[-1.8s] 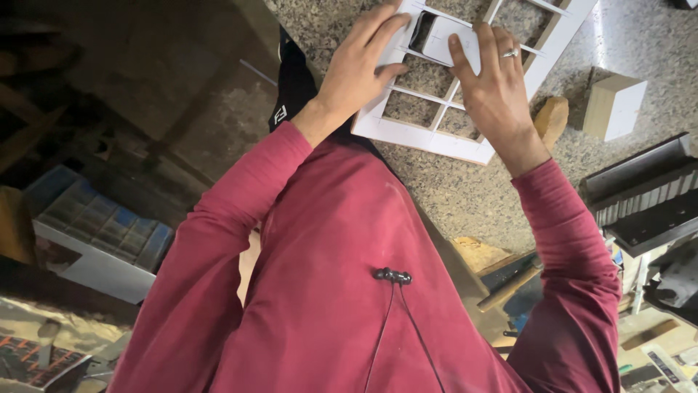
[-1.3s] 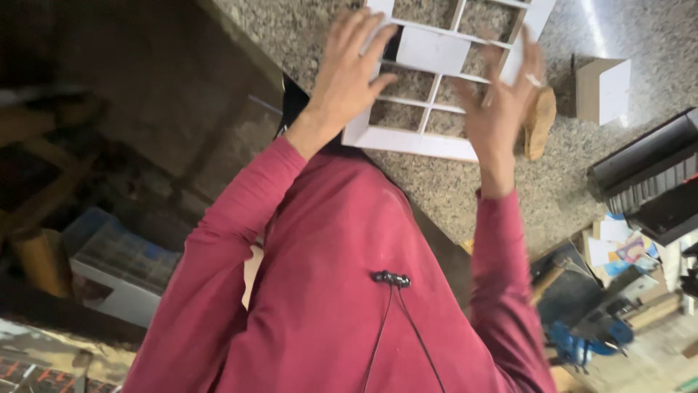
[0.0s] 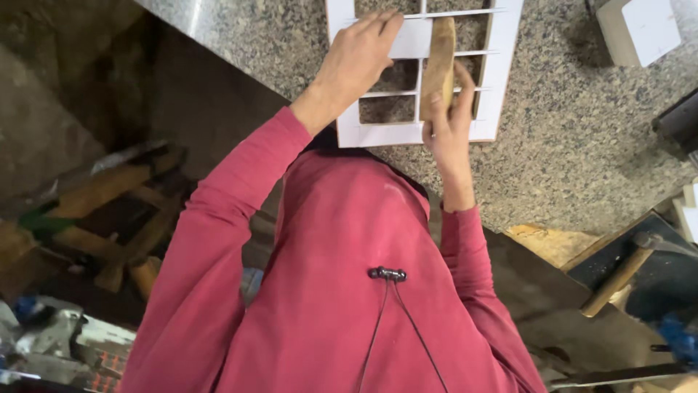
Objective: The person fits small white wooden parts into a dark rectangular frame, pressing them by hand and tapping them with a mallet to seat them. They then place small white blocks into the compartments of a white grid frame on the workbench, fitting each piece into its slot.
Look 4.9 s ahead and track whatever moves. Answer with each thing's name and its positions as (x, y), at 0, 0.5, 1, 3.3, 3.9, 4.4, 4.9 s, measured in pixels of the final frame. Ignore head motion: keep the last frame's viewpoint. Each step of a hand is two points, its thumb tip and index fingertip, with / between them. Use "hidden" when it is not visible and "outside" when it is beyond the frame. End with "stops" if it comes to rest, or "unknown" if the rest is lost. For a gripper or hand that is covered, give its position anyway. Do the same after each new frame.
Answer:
small white-faced wooden block: (401, 38) (391, 43) (381, 43) (399, 28) (399, 28) (399, 28) (417, 32)
white grid frame: (425, 38) (425, 38) (425, 38) hidden hidden outside (430, 17)
shaped wooden tapping piece: (438, 70) (429, 72) (416, 70) (535, 109) stops
pointed hammer with wooden handle: (619, 275) (619, 275) (619, 275) (630, 272) (611, 176) (315, 7) (525, 67)
left hand: (399, 57)/(411, 3) (390, 52)/(401, 14) (382, 51)/(400, 4) unknown
right hand: (483, 56)/(495, 27) (477, 49)/(494, 18) (461, 46)/(477, 16) (640, 241)/(667, 255) (671, 145)/(643, 161) outside/(432, 14) (548, 79)/(559, 81)

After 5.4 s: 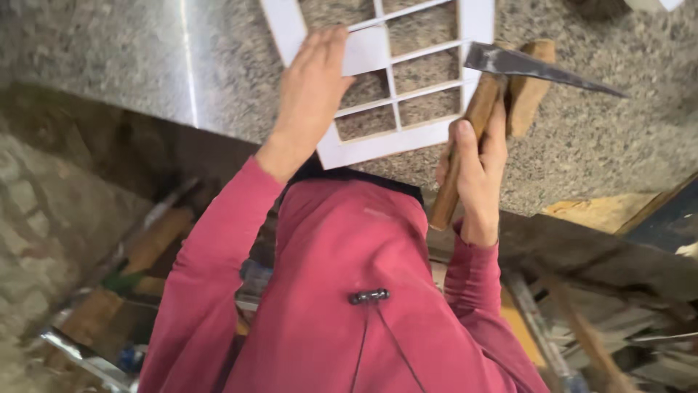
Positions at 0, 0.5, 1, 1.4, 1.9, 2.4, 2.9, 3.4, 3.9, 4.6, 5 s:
small white-faced wooden block: (356, 53) (342, 59) (332, 65) (320, 66) (311, 69) (303, 72) (289, 74) (290, 72) (278, 73) (269, 73) (277, 66)
pointed hammer with wooden handle: (476, 122) (453, 108) (418, 114) (390, 121) (408, 116) (403, 110) (366, 124) (384, 107) (369, 121) (464, 103) (485, 86)
left hand: (352, 80)/(343, 27) (338, 86)/(332, 31) (329, 84)/(324, 27) (320, 90)/(315, 36) (315, 89)/(310, 35) (309, 88)/(304, 32) (304, 90)/(297, 31) (304, 87)/(300, 26) (299, 89)/(295, 25) (290, 100)/(267, 25) (295, 85)/(271, 34)
right hand: (466, 125)/(490, 90) (431, 105)/(449, 67) (409, 110)/(428, 72) (388, 110)/(400, 71) (386, 118)/(402, 81) (385, 112)/(408, 73) (353, 124)/(362, 83) (366, 110)/(395, 73) (346, 119)/(356, 78) (453, 91)/(487, 48) (474, 73)/(495, 37)

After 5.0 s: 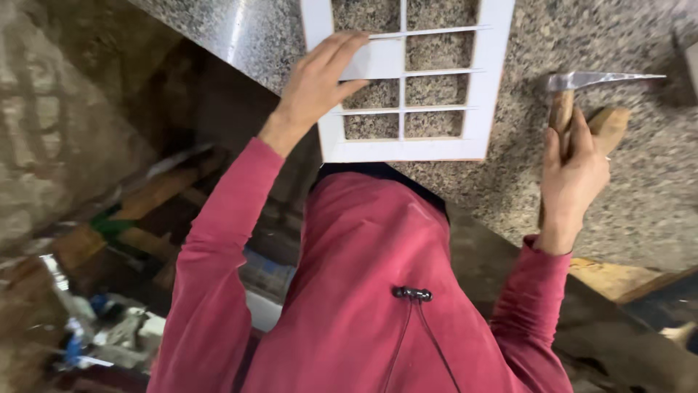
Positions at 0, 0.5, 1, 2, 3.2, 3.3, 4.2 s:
small white-faced wooden block: (371, 59) (409, 54) (441, 46) (430, 55) (421, 57) (426, 60) (409, 57)
white grid frame: (404, 49) (440, 25) (430, 16) (443, 14) (446, 29) stops
pointed hammer with wooden handle: (557, 133) (529, 132) (529, 132) (529, 132) (529, 132) (529, 132) (567, 147)
left hand: (374, 82)/(373, 28) (388, 29)/outside (386, 53)/(389, 2) (385, 71)/(388, 7) (411, 87)/(419, 23) (419, 76)/(427, 31) (414, 82)/(427, 29)
right hand: (544, 119)/(575, 92) (405, 66)/(390, 12) (460, 47)/(439, 34) (431, 72)/(417, 39) (399, 57)/(383, 17) (395, 48)/outside (549, 149)/(587, 134)

